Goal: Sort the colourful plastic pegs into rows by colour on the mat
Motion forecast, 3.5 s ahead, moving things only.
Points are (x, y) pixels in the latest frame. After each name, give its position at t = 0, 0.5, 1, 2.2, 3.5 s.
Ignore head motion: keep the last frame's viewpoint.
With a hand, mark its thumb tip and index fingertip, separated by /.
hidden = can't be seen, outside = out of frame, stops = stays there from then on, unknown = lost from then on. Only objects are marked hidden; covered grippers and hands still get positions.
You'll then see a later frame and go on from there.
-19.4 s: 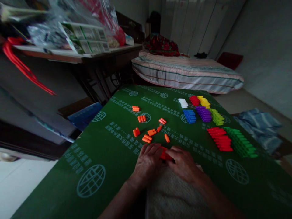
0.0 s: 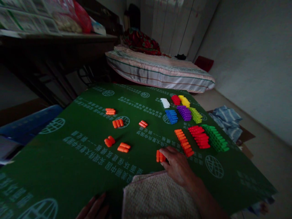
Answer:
small bunch of orange pegs: (161, 156) (161, 158) (156, 161) (159, 158) (156, 157)
right hand: (165, 162)/(157, 154) (165, 164)/(157, 155) (162, 167)/(153, 156) (194, 157)/(191, 152) (161, 164)/(155, 156)

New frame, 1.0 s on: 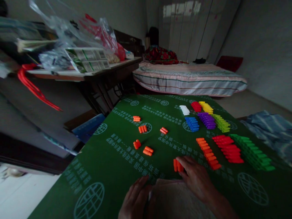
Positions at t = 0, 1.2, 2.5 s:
left hand: (153, 194)/(153, 185) (175, 167)/(182, 157) (172, 162)/(178, 150)
right hand: (184, 172)/(174, 160) (221, 167)/(217, 162) (183, 169)/(177, 160)

